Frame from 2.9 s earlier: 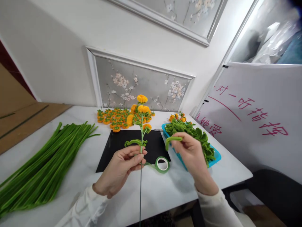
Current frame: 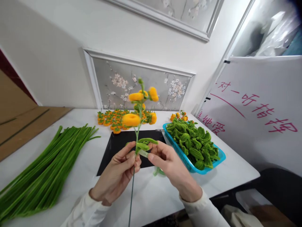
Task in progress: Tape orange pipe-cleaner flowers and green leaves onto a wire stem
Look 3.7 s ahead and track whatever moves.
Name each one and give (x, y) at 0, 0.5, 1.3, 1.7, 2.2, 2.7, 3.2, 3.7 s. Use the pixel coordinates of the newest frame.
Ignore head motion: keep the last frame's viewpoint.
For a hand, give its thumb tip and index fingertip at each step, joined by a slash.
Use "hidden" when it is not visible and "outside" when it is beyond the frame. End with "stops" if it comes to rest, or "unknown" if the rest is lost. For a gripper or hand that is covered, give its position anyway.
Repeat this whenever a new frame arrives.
wire stem with orange flowers: (137, 137) (136, 138) (135, 138) (131, 140) (132, 138) (137, 137) (129, 141) (131, 138)
green pipe-cleaner leaf: (148, 141) (146, 141) (150, 147) (145, 149) (153, 143) (146, 141) (148, 154) (146, 157)
left hand: (137, 156)/(135, 144) (136, 156)/(137, 144) (135, 154)/(134, 152) (129, 148)/(130, 153) (133, 149)/(133, 156) (141, 151)/(133, 166) (131, 147)/(134, 159) (131, 146)/(130, 153)
right hand: (148, 153)/(148, 154) (140, 157)/(142, 153) (142, 149)/(144, 150) (139, 152)/(138, 152) (150, 151)/(151, 142) (133, 142)/(139, 148) (137, 153)/(138, 157) (134, 159)/(136, 163)

